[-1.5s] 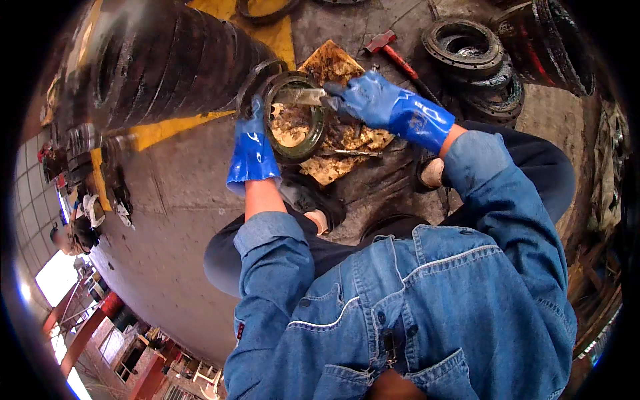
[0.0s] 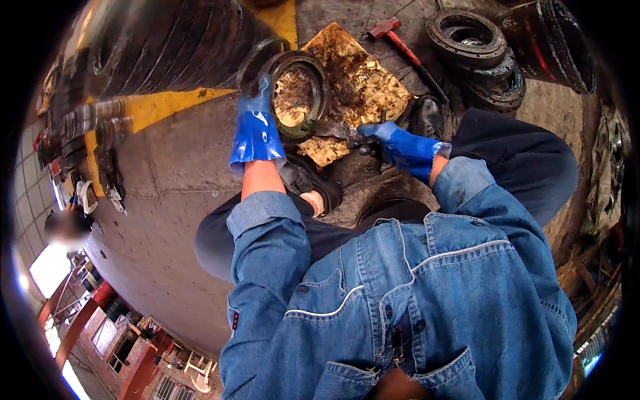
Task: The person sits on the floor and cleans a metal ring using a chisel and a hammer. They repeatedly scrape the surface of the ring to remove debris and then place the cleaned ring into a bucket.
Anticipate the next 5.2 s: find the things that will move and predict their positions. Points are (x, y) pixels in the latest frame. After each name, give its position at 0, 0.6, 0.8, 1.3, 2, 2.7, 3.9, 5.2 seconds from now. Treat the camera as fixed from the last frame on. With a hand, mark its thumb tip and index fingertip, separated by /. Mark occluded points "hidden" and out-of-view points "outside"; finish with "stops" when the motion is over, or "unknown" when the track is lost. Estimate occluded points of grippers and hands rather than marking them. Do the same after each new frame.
greasy metal ring: (295, 95) (297, 98) hidden hidden hidden (283, 102) (286, 101) hidden
flat metal scraper chisel: (345, 133) (334, 121) (395, 58) (579, 54) (440, 47) (299, 94) (290, 109) (470, 8)
left hand: (262, 78)/(259, 74) (266, 84)/(254, 90) unknown
right hand: (360, 123)/(355, 130) (364, 114)/(362, 117) (433, 62)/(424, 64) (579, 57)/(577, 66) (472, 56)/(462, 58) (318, 112)/(310, 96) (312, 125)/(298, 110) (500, 32)/(494, 18)

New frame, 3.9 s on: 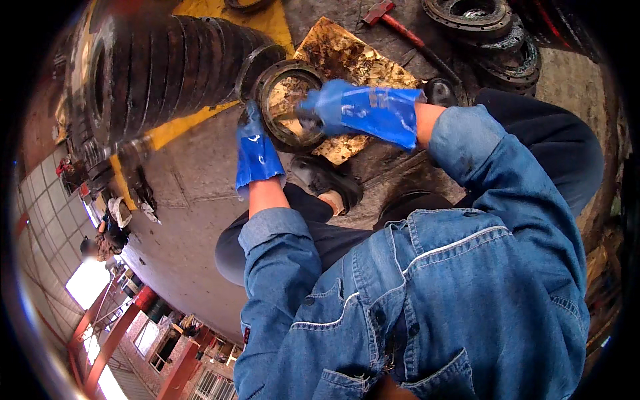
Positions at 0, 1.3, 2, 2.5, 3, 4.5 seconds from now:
flat metal scraper chisel: (295, 115) outside hidden (347, 84) (348, 96) (342, 134)
right hand: (319, 129)/(304, 115) (496, 3)/outside (577, 43)/(575, 39) (362, 82)/(364, 79) (366, 96)/(371, 105) (355, 126)/(364, 140)

